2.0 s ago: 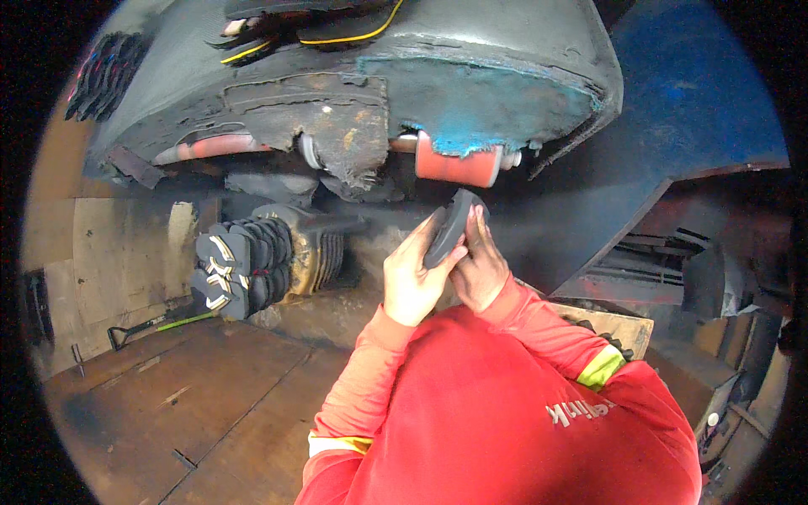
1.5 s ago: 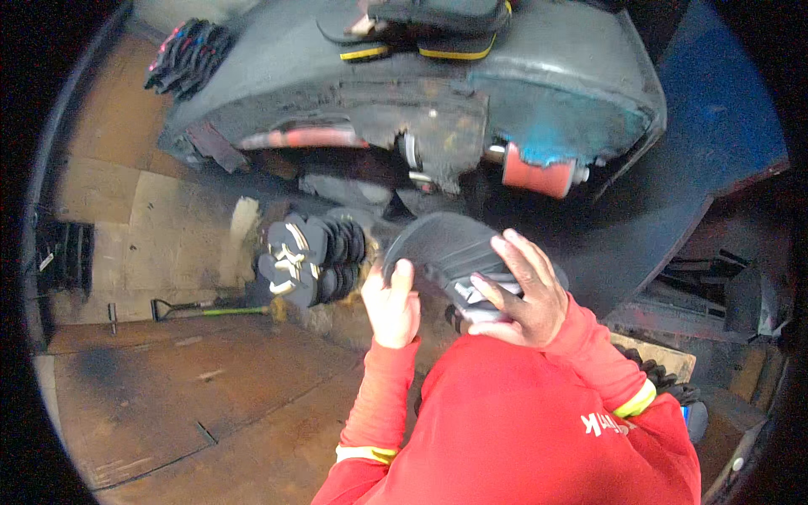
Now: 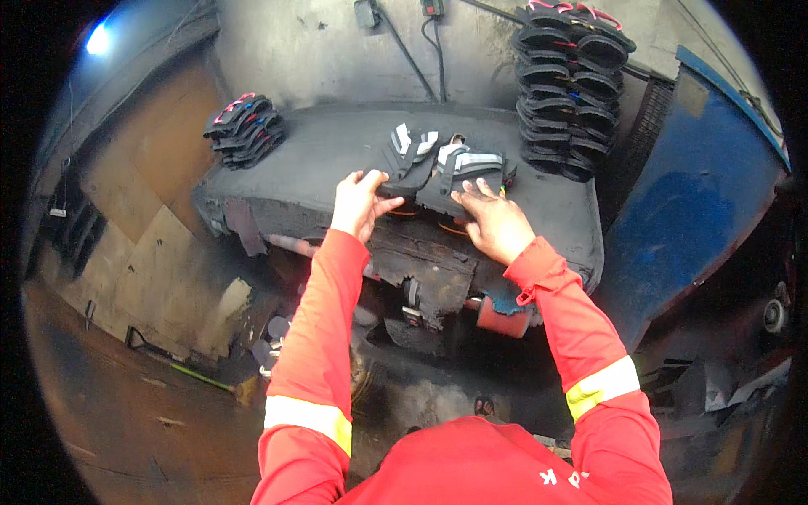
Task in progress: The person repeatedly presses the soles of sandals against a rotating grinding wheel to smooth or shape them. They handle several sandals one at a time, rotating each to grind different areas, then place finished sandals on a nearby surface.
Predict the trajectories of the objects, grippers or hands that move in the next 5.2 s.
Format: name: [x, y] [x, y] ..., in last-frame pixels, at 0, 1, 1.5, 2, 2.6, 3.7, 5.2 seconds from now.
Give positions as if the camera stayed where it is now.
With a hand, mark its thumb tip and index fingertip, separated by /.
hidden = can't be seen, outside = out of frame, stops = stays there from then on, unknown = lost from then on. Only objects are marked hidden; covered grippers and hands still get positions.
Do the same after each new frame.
left hand: [380, 174]/[373, 170] [355, 174]/[360, 180] [421, 213]/[357, 182] [426, 213]/[367, 192] [464, 239]/[433, 223] [435, 357]/[435, 352] [361, 439]/[354, 449]
right hand: [472, 224]/[457, 194] [482, 324]/[495, 282] [498, 400]/[517, 371] [500, 404]/[521, 373] [524, 432]/[540, 413] outside [645, 499]/[657, 504]

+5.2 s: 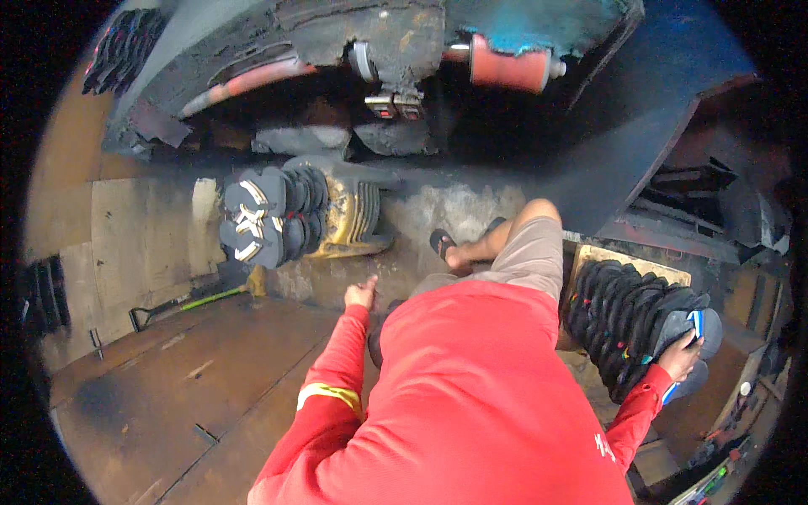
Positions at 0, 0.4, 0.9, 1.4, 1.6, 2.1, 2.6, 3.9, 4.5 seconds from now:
left hand: [375, 278]/[373, 292] [377, 282]/[366, 274] [418, 272]/[416, 260] [452, 279]/[425, 268] [452, 273]/[431, 262] [424, 287]/[421, 288] [415, 271]/[413, 272] [406, 268]/[404, 271] [409, 251]/[411, 251]
right hand: [694, 330]/[703, 338] [705, 328]/[711, 337] [711, 330]/[715, 337] [711, 332]/[714, 337] [709, 334]/[713, 337] [705, 336]/[710, 341] [697, 339]/[704, 344] stops

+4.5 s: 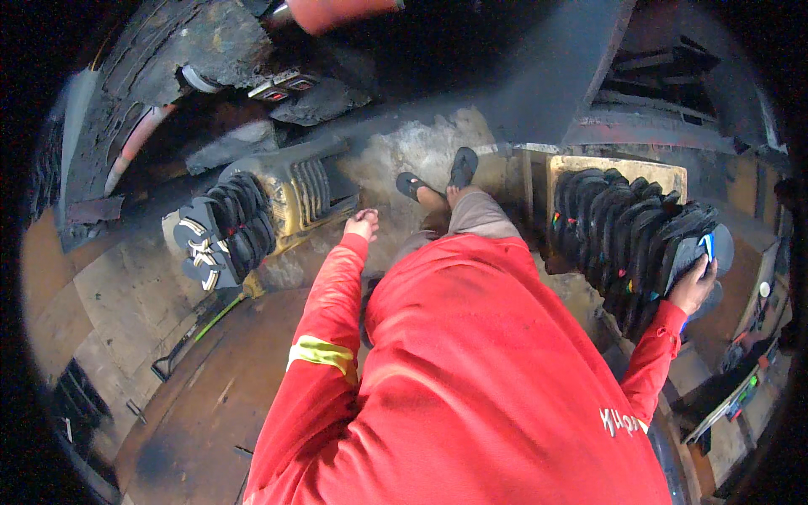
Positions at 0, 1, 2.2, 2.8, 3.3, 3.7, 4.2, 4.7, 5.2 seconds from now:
left hand: [371, 212]/[374, 211] [392, 278]/[392, 278] [386, 285]/[386, 280] [347, 249]/[349, 246] [354, 242]/[353, 237] [354, 230]/[352, 226] [361, 240]/[364, 238] [346, 208]/[348, 203] [358, 215]/[362, 213]
right hand: [705, 255]/[715, 258] [684, 244]/[710, 235] [672, 257]/[700, 242] [679, 254]/[704, 245] [681, 260]/[704, 251] [684, 259]/[704, 251] [689, 267]/[708, 259] [680, 266]/[704, 260] [683, 266]/[705, 259]

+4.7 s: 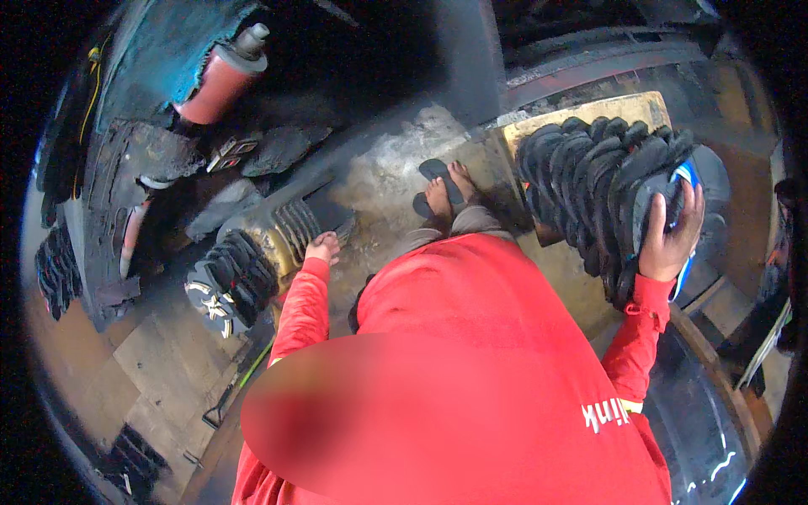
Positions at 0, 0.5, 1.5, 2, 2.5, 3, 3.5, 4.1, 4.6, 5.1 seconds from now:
left hand: [331, 237]/[333, 231] [346, 240]/[351, 237] [353, 243]/[353, 242] [373, 235]/[373, 230] [368, 260]/[368, 261] [362, 262]/[363, 263] [344, 246]/[342, 250] [424, 133]/[421, 141] [463, 92]/[455, 100] [473, 93]/[464, 97]
right hand: [659, 197]/[687, 180] [663, 196]/[689, 179] [671, 184]/[693, 169] [679, 192]/[697, 176] [681, 184]/[697, 168] [679, 186]/[696, 170] [652, 185]/[681, 171] [636, 188]/[664, 174] [645, 184]/[659, 176] [648, 180]/[663, 176]

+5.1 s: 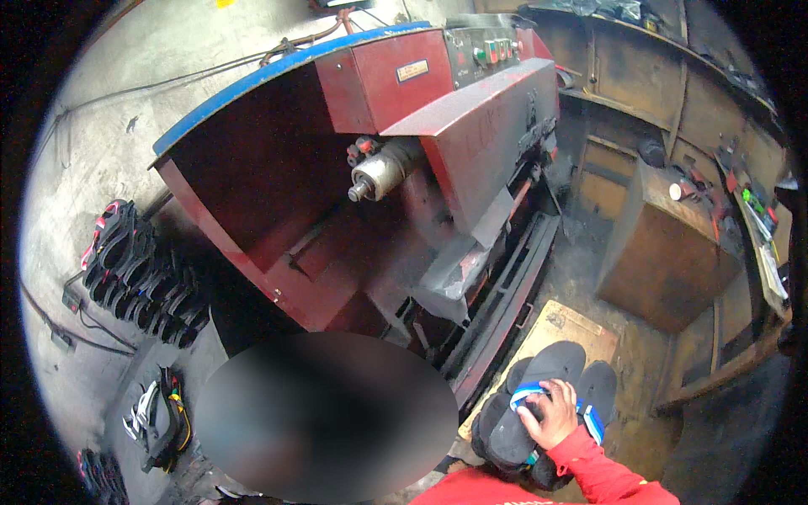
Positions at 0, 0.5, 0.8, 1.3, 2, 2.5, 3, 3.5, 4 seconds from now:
black flip-flop with blue straps: [533, 399] [533, 399] [533, 399] [533, 399] [533, 399] [538, 399] [519, 412] [384, 395] [294, 475]
left hand: [415, 426]/[415, 428] [412, 447]/[411, 446] [414, 453]/[413, 450] [399, 492]/[398, 491] outside outside outside outside [356, 500]/[362, 488]
right hand: [522, 414]/[532, 400] [526, 406]/[537, 395] [531, 392]/[554, 370] [542, 377]/[570, 362] [572, 345]/[591, 334] [595, 340]/[598, 332] [595, 342]/[587, 324] [537, 360]/[523, 344] [395, 436]/[365, 451]

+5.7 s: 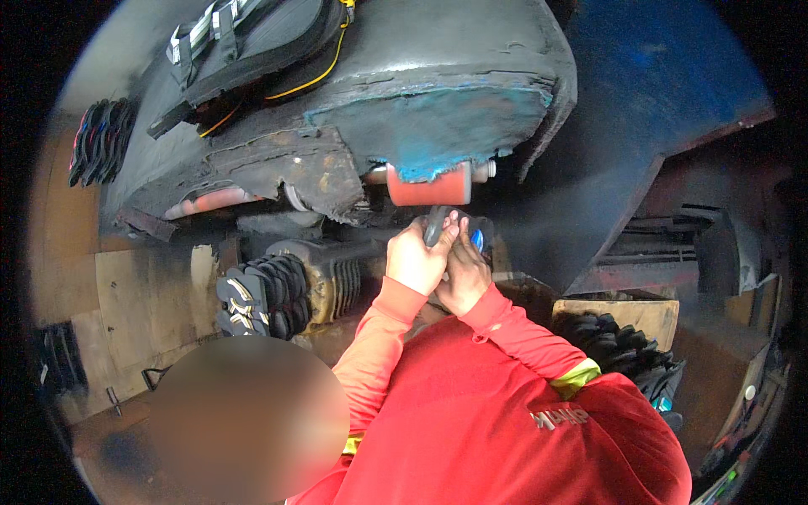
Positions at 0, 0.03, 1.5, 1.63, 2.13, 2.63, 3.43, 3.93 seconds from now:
black flip-flop with blue straps: [448, 231] [448, 230] [450, 228] [448, 231] [453, 232] [435, 252] [441, 246] [445, 246]
left hand: [454, 226]/[434, 224] [454, 228]/[433, 225] [458, 231]/[439, 221] [457, 238]/[436, 222] [460, 233]/[440, 222] [431, 271]/[407, 241] [439, 242]/[427, 219] [439, 244]/[427, 221]
right hand: [432, 268]/[445, 221] [433, 268]/[446, 221] [438, 267]/[445, 221] [436, 268]/[443, 225] [440, 270]/[447, 224] [456, 262]/[474, 212] [458, 230]/[443, 231] [464, 228]/[446, 227]

